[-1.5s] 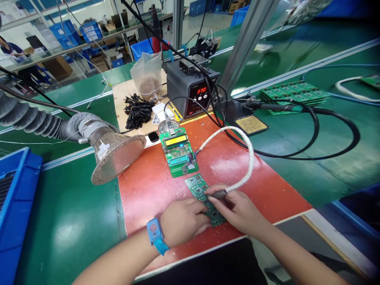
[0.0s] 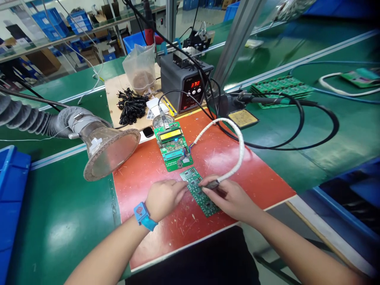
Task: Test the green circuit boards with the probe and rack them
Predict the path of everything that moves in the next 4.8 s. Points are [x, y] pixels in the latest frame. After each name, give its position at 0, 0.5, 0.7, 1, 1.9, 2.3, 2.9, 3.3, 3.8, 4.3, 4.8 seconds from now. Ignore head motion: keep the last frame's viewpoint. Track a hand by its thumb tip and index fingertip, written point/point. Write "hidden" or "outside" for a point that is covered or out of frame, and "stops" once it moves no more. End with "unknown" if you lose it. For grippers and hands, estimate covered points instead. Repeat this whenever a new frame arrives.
test probe with white-wrapped cable: [212, 184] [208, 172] [208, 173] [206, 173] [203, 174] [204, 174] [205, 175] [205, 175] stops
narrow green circuit board: [200, 192] [202, 192] [201, 192] [202, 192] [202, 193] [202, 194] [203, 195] [203, 195] [204, 197] stops
right hand: [205, 189]/[202, 186] [199, 176]/[197, 174] [199, 177]/[196, 175] [198, 178]/[195, 175] [198, 180]/[194, 178] [197, 179]/[194, 177] [198, 179]/[195, 177] [198, 179]/[195, 178] [199, 181]/[195, 178] stops

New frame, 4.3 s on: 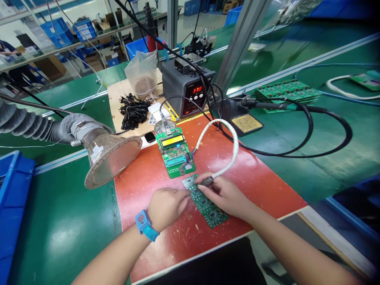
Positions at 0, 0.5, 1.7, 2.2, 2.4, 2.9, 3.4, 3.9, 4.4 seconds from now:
test probe with white-wrapped cable: [207, 181] [208, 182] [199, 175] stops
narrow green circuit board: [205, 201] [206, 202] [207, 207] [207, 208] [207, 211] [207, 211] [209, 213] stops
left hand: [188, 199]/[190, 194] [189, 200]/[190, 196] [189, 203]/[190, 200] [190, 205]/[191, 201] [190, 205]/[192, 201] [188, 205]/[193, 202] [190, 207]/[193, 204] stops
right hand: [200, 186]/[196, 183] [201, 186]/[197, 184] [194, 179]/[189, 175] [194, 180]/[190, 177] [195, 181]/[190, 178] stops

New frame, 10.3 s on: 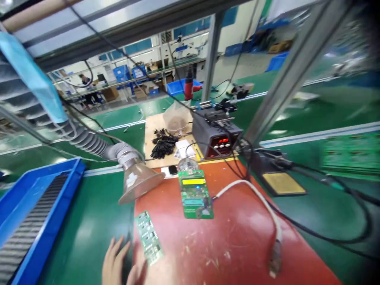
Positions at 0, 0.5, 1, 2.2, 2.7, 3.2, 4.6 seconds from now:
test probe with white-wrapped cable: [275, 263] [275, 263] [275, 263] [275, 263] [266, 252] [219, 219] [211, 217]
narrow green circuit board: [149, 238] [133, 239] [92, 206] stops
stack of green circuit board panels: [353, 155] [272, 218] [217, 260] [211, 268] stops
left hand: [137, 263]/[133, 238] [145, 256]/[143, 225] [133, 252]/[124, 212] [201, 250]/[205, 231] [189, 252]/[190, 230] outside/[204, 260] outside/[200, 254]

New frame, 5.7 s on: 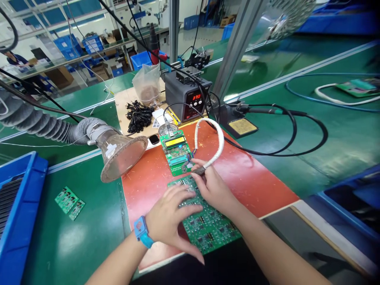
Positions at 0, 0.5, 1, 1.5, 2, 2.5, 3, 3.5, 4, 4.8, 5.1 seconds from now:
test probe with white-wrapped cable: [199, 171] [199, 170] [199, 169] [199, 169] [200, 166] [211, 176] [208, 175] [205, 175] stops
left hand: [202, 266]/[202, 205] [210, 284]/[215, 234] [197, 240]/[192, 199] [180, 199]/[173, 180] stops
right hand: [194, 173]/[191, 161] [194, 173]/[191, 162] [194, 173]/[191, 162] [193, 172]/[191, 160] [194, 170]/[192, 157] [203, 179]/[201, 164] [201, 179]/[197, 164] [199, 178]/[194, 164] stops

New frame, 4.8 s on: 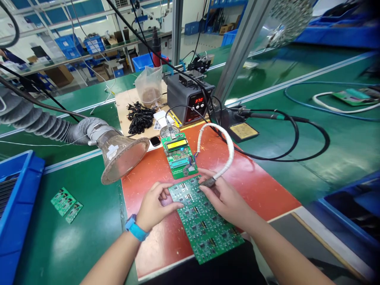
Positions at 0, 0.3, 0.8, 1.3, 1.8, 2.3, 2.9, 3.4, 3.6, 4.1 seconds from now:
test probe with white-wrapped cable: [209, 183] [209, 182] [209, 183] [210, 183] [209, 183] [220, 184] [224, 194] [219, 195] stops
left hand: [183, 204]/[174, 186] [183, 205]/[174, 186] [184, 210]/[175, 185] [185, 228]/[176, 184] [186, 231]/[177, 183] stops
right hand: [203, 185]/[197, 171] [203, 185]/[197, 170] [204, 186]/[197, 172] [203, 186]/[198, 172] [203, 186]/[198, 173] [210, 187]/[204, 173] [214, 197]/[208, 182] [211, 198]/[204, 185] stops

